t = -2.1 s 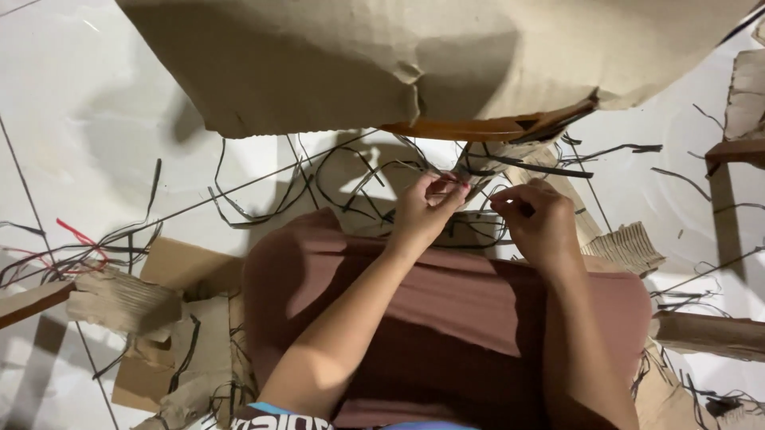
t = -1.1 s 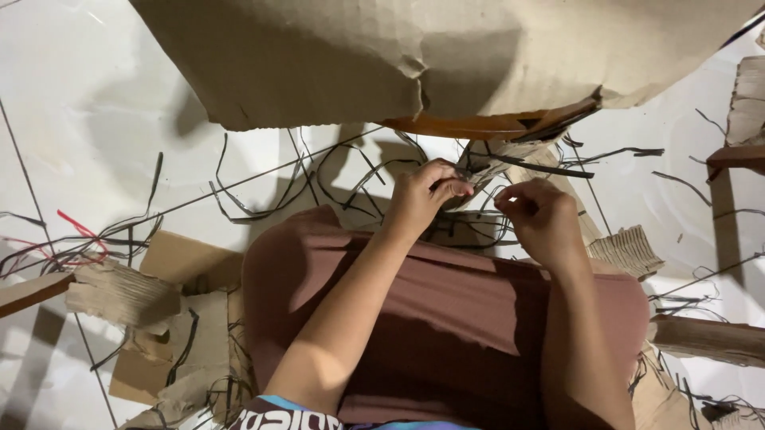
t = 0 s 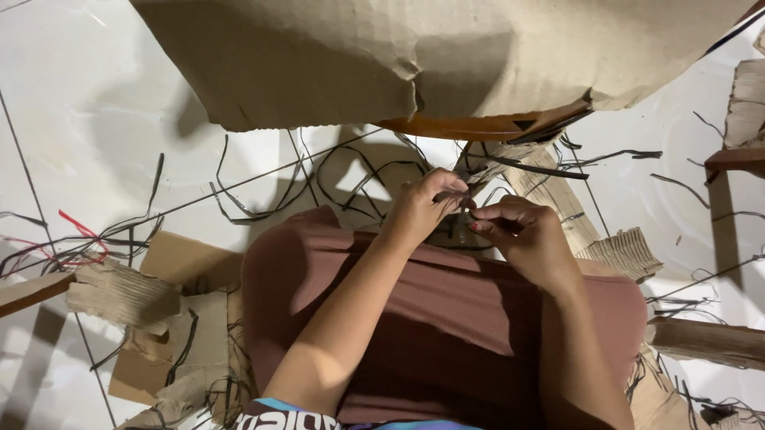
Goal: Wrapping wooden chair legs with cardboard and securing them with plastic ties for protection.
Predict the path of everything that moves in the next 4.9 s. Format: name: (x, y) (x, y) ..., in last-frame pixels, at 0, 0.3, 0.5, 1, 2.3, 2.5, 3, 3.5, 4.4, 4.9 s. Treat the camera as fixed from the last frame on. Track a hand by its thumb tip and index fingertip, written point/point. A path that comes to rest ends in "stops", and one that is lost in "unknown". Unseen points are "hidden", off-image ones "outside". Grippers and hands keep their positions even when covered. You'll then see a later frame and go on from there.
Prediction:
black plastic tie: (469, 203) (470, 203) (476, 200) (474, 200) (469, 189) (468, 189) (468, 188) (462, 188) (459, 181) (456, 186)
left hand: (469, 196)/(465, 188) (463, 195)/(463, 194) (467, 194)/(472, 192) (468, 194)/(470, 193) (460, 194)/(470, 198) (460, 194)/(469, 197) (463, 192)/(464, 195) (466, 188)/(460, 186) (460, 179)/(452, 178) (456, 197)/(445, 170)
right hand: (472, 226)/(470, 218) (473, 227)/(471, 221) (474, 226)/(477, 222) (482, 224)/(476, 216) (479, 190)/(474, 193) (479, 189)/(473, 195) (481, 191)/(475, 197) (482, 196)/(471, 194) (471, 194)/(465, 197) (473, 186)/(469, 189)

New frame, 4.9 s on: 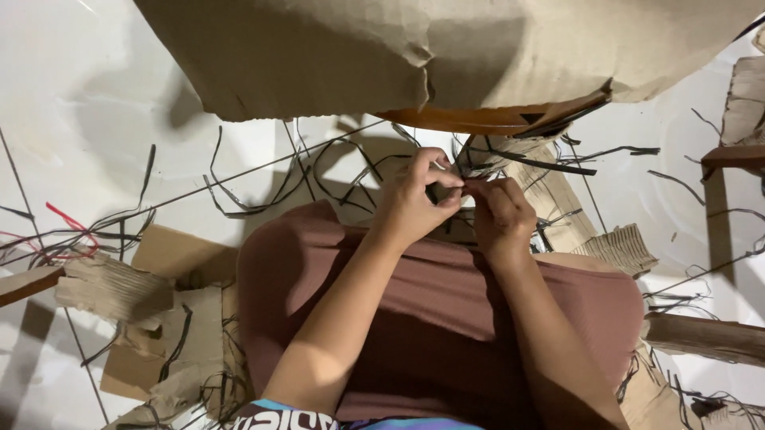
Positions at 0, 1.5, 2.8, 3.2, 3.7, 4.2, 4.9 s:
black plastic tie: (458, 182) (459, 210) (460, 188) (464, 176) (462, 172) (463, 175) (467, 167)
left hand: (458, 192)/(448, 165) (432, 227)/(419, 213) (470, 191)/(464, 170) (471, 178)/(463, 158) (475, 173)/(458, 143) (457, 178)/(451, 149) (457, 128)/(460, 137)
right hand: (475, 182)/(471, 184) (489, 213)/(488, 202) (447, 198)/(469, 191) (455, 190)/(472, 189) (459, 180)/(470, 188) (462, 178)/(475, 188) (492, 158)/(494, 160)

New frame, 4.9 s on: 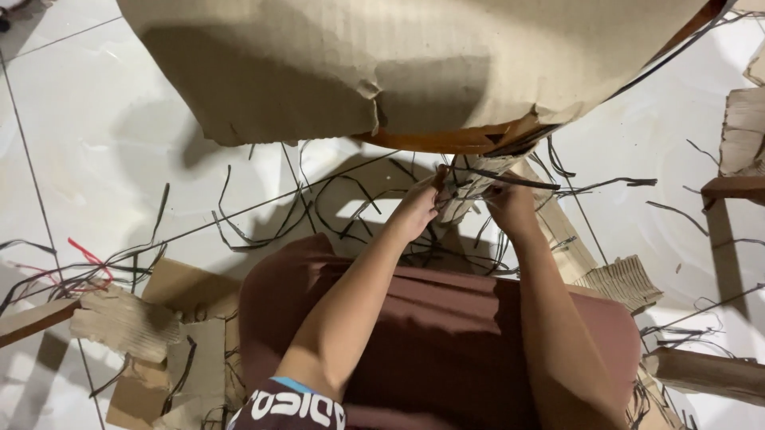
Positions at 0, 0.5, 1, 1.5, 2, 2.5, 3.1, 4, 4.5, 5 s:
black plastic tie: (461, 199) (458, 193) (437, 230) (431, 234) (446, 225) (443, 222) (470, 207) (454, 214) (461, 220) (451, 218)
left hand: (447, 166)/(453, 172) (417, 193)/(416, 193) (413, 239)/(411, 238) (407, 232)/(406, 219) (441, 231)/(436, 216) (435, 203)/(426, 199) (438, 204)/(426, 187) (415, 219)/(420, 220) (451, 228)/(455, 227) (437, 220)/(454, 222)
right hand: (487, 190)/(488, 192) (481, 199)/(484, 196) (452, 251)/(456, 241) (444, 238)/(440, 236) (457, 235)/(453, 224) (451, 246)/(454, 232) (543, 211)/(543, 207) (481, 207)/(476, 203) (473, 232)/(467, 232) (443, 242)/(450, 224)

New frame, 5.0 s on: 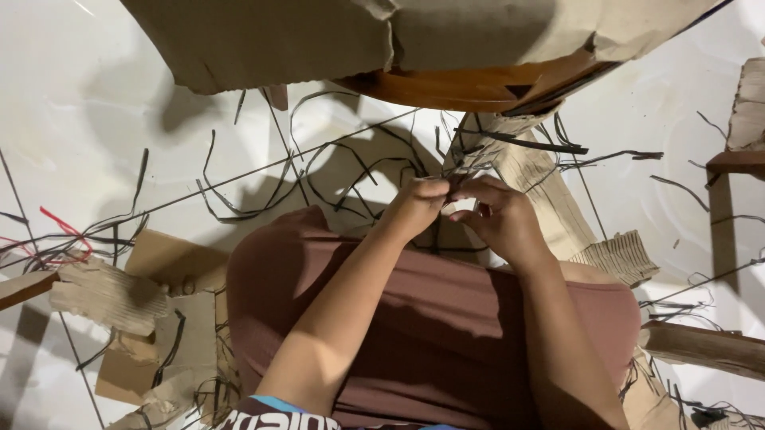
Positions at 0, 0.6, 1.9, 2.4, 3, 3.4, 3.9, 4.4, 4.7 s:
left hand: (436, 194)/(454, 195) (442, 182)/(442, 171) (403, 163)/(417, 172) (429, 168)/(433, 180) (446, 184)/(443, 184) (442, 186)/(444, 186) (442, 189)/(442, 184) (451, 192)/(449, 187) (447, 190)/(443, 183)
right hand: (444, 217)/(451, 198) (441, 193)/(442, 193) (482, 183)/(477, 185) (480, 176)/(479, 178) (461, 201)/(459, 194) (444, 202)/(444, 196) (446, 205)/(440, 201) (448, 194)/(446, 189) (452, 189)/(447, 192)

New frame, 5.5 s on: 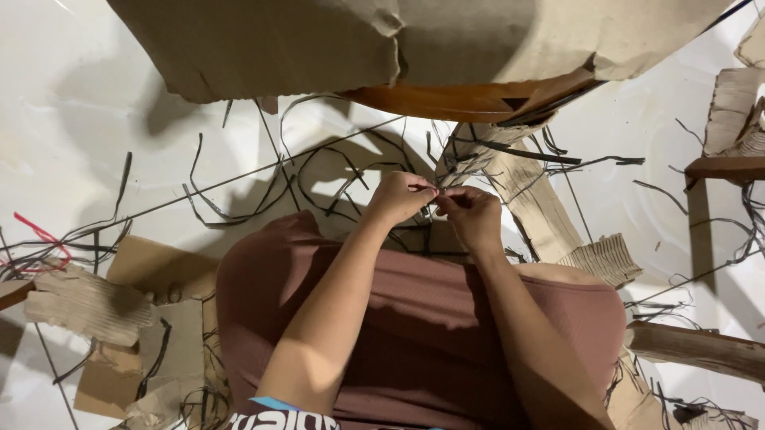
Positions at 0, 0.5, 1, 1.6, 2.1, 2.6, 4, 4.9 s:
black plastic tie: (438, 195) (437, 191) (438, 193) (440, 193) (444, 191) (438, 192) (447, 211) (448, 189)
left hand: (435, 192)/(431, 186) (442, 194)/(432, 192) (437, 190)/(434, 185) (436, 194)/(437, 189) (424, 181)/(421, 182) (390, 169)/(401, 162) (444, 230)/(435, 232) (430, 205)/(428, 176)
right hand: (435, 200)/(439, 196) (439, 190)/(442, 188) (434, 194)/(447, 192) (440, 198)/(452, 193) (464, 201)/(477, 202) (459, 239)/(465, 233) (459, 232)/(453, 222) (503, 189)/(513, 167)

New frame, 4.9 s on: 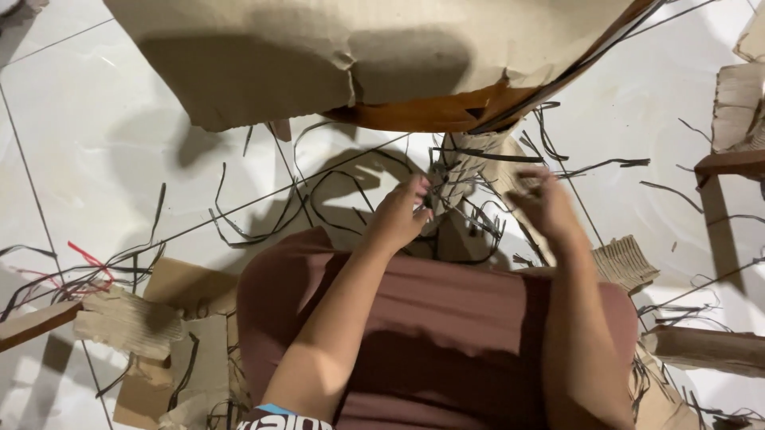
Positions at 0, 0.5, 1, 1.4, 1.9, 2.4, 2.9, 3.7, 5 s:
wooden chair wrapped in cardboard: (388, 62) (386, 38) outside outside outside outside outside outside outside
left hand: (429, 213)/(426, 186) (485, 177)/(452, 141) (370, 180)/(354, 148) (343, 181)/(328, 156) (335, 190)/(325, 171) (329, 197)/(313, 173) (390, 170)/(372, 144) (307, 163)/(289, 106) (198, 63)/(229, 34)
right hand: (501, 196)/(510, 174) (448, 201)/(459, 190) (359, 219)/(373, 202) (340, 216)/(356, 194) (384, 190)/(390, 183) (437, 170)/(441, 164) (465, 64)/(500, 27) (444, 82)/(474, 38) (425, 136)/(462, 132)

